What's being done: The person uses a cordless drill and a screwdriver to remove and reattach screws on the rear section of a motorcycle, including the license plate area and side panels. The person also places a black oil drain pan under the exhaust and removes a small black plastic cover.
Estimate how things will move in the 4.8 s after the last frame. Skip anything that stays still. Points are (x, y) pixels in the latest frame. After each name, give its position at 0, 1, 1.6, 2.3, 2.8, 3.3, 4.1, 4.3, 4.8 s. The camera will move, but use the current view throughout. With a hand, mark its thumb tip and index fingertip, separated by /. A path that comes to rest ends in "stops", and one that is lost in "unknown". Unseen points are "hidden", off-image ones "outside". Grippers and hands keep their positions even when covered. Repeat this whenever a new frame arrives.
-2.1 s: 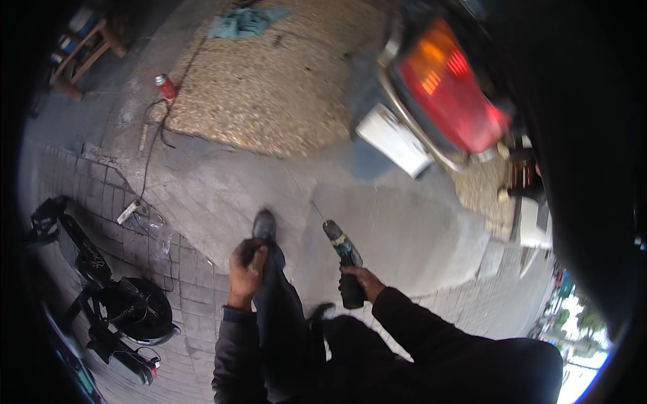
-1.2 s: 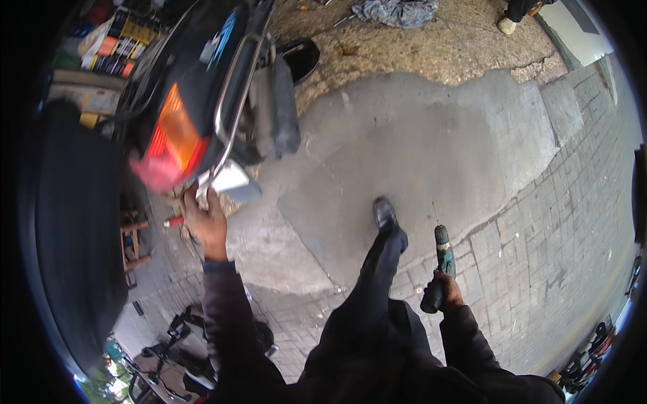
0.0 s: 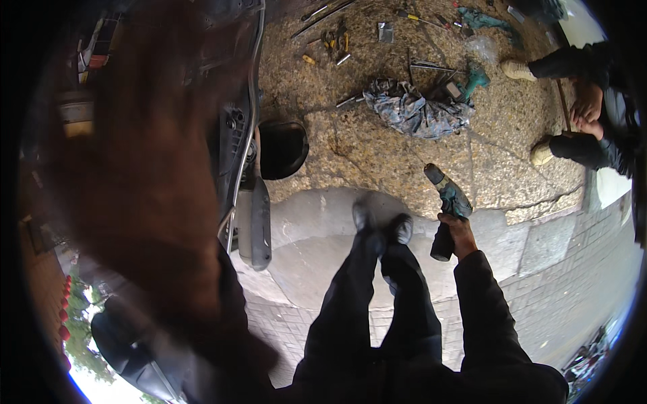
teal and black cordless drill: (451, 200) (443, 113) (404, 75) (402, 71) (408, 56) (404, 29) stops
black oil drain pan: (282, 149) hidden (279, 147) (297, 161) (309, 171) (305, 175) (282, 140) (285, 132) (285, 132)
left hand: (213, 271)/(147, 164) (312, 101)/(299, 79) (296, 167)/(300, 168) (326, 190)/(324, 191) (334, 200)/(339, 200) (336, 205)/(337, 206) (300, 152)/(302, 153) (264, 96)/(255, 94) (241, 64)/(235, 49)
right hand: (443, 218)/(441, 217) (442, 124)/(441, 127) (409, 86)/(408, 84) (403, 82)/(404, 80) (408, 64)/(406, 64) (402, 33)/(407, 29) (401, 34)/(402, 32) stops

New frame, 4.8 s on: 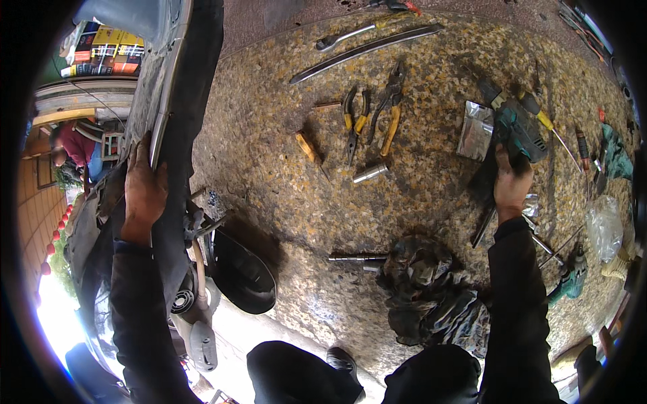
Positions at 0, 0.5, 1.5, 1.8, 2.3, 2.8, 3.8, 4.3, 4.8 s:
teal and black cordless drill: (514, 129) (514, 133) (406, 53) (435, 84) (427, 287) (434, 327) (329, 337) (342, 347) (347, 345)
gray patterned rag: (430, 293) (430, 293) (430, 293) (430, 293) (430, 293) (430, 293) (590, 266) hidden (574, 92)
green impact wrench: (570, 280) (570, 280) (570, 280) (570, 280) (570, 280) (570, 280) (570, 280) (570, 280) (562, 259)
short yellow-handled screwdriver: (307, 149) (307, 149) (456, 34) (509, 69) stops
long dark metal strip: (366, 49) (366, 49) (397, 17) (396, 7) stops
left hand: (157, 163)/(144, 132) (166, 161)/(150, 130) (172, 158)/(154, 127) (173, 147)/(158, 118) (168, 150)/(160, 132) unknown
right hand: (501, 147)/(505, 142) (500, 149)/(504, 147) (400, 36)/(391, 38) (441, 93)/(434, 89) (427, 323)/(433, 301) (430, 362)/(438, 340) unknown

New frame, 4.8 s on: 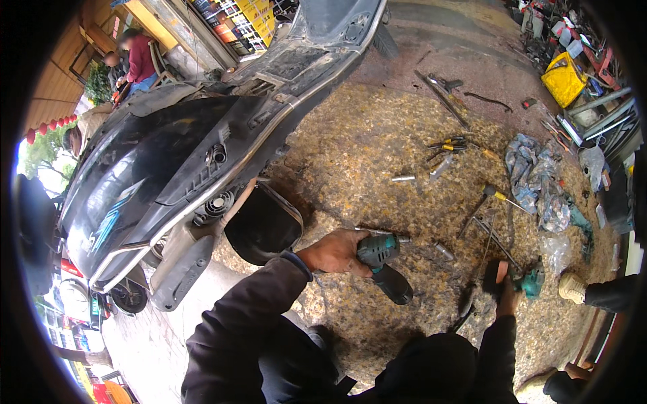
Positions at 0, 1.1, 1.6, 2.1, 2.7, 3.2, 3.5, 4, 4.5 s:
teal and black cordless drill: (381, 258) (317, 266) (322, 266) (410, 278) (529, 303) (536, 202) (486, 134) (529, 128) (545, 149)
green impact wrench: (522, 280) (538, 215) (541, 227) stops
metal socket extension bar: (375, 229) (375, 229) (388, 221) (509, 229) stops
left hand: (369, 275)/(375, 250) (308, 289)/(309, 257) (313, 288)/(313, 261) (382, 298)/(385, 260) (381, 326)/(366, 295) (314, 217)/(313, 218) (313, 108)/(312, 115) (345, 59)/(344, 66) (351, 58)/(343, 64)
right hand: (509, 276)/(514, 277) (513, 242)/(524, 224) (401, 245)/(396, 229) (418, 324)/(413, 285) (520, 348)/(520, 322) (543, 244)/(534, 223) (489, 158)/(483, 151) (538, 146)/(531, 146) (556, 164)/(548, 160)

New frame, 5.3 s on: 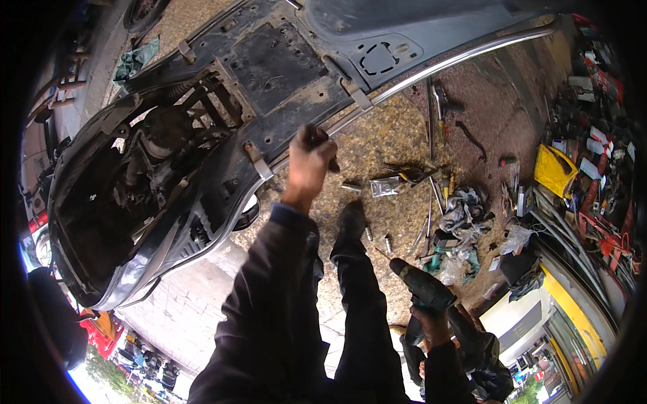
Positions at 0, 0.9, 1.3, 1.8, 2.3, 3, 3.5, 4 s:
teal and black cordless drill: (425, 289) (354, 358) (322, 379) (258, 382) (215, 364) (180, 338) (143, 293) (143, 271)
small metal screw: (321, 136) (279, 303) (257, 338) (214, 346) (181, 339) (166, 322) (124, 284) (118, 278)
left hand: (332, 145)/(329, 145) (269, 288)/(272, 291) (248, 329)/(250, 331) (206, 338)/(205, 340) (174, 331)/(173, 332) (163, 317)/(165, 318) (121, 283)/(123, 283) (116, 280)/(119, 277)
right hand: (412, 310)/(417, 296) (332, 371)/(340, 357) (304, 386)/(309, 377) (244, 387)/(245, 381) (204, 366)/(206, 359) (171, 339)/(174, 335) (137, 295)/(140, 289) (135, 275)/(139, 269)

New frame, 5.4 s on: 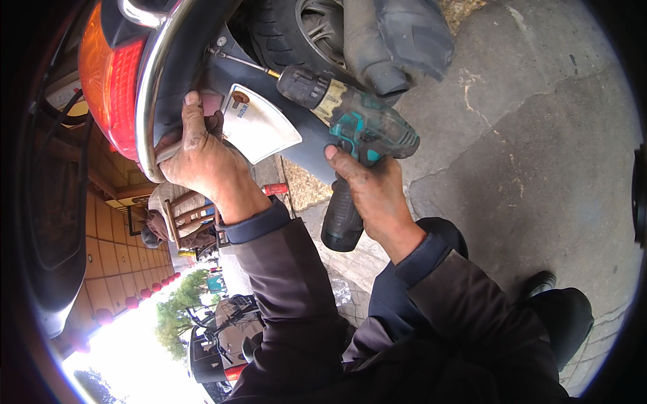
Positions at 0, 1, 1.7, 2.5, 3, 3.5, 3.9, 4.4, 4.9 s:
left hand: (187, 95)/(175, 101) (189, 95)/(172, 100) (204, 87)/(210, 91) (194, 98)/(198, 76) (198, 94)/(195, 79) (197, 105)/(198, 69) (198, 105)/(201, 70) (197, 106)/(197, 72) (190, 107)/(198, 76)
right hand: (334, 149)/(335, 151) (324, 143)/(331, 138) (329, 143)/(332, 136) (326, 144)/(333, 137) (325, 146)/(330, 138) stops

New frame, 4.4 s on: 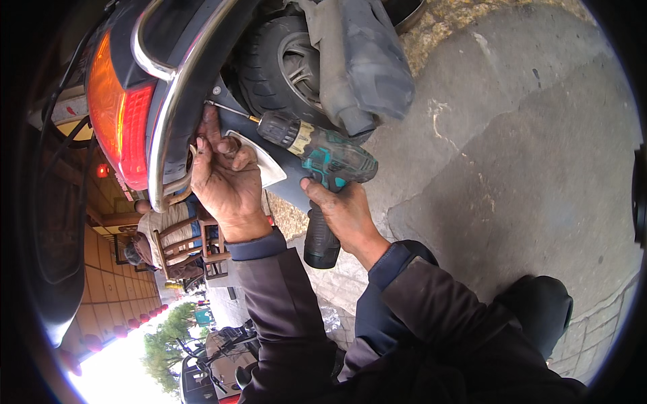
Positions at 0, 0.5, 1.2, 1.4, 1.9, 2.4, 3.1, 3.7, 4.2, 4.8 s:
teal and black cordless drill: (328, 157) (325, 154) (319, 152) (333, 162) (462, 203) hidden hidden hidden hidden hidden
left hand: (197, 147)/(196, 116) (190, 146)/(196, 119) (179, 158)/(188, 123) (177, 159)/(188, 128) (221, 175)/(237, 164) (430, 14)/(444, 32) unknown
right hand: (306, 183)/(311, 175) (305, 182)/(308, 178) (296, 184)/(300, 175) (311, 193)/(317, 176) (433, 249)/(447, 227) unknown

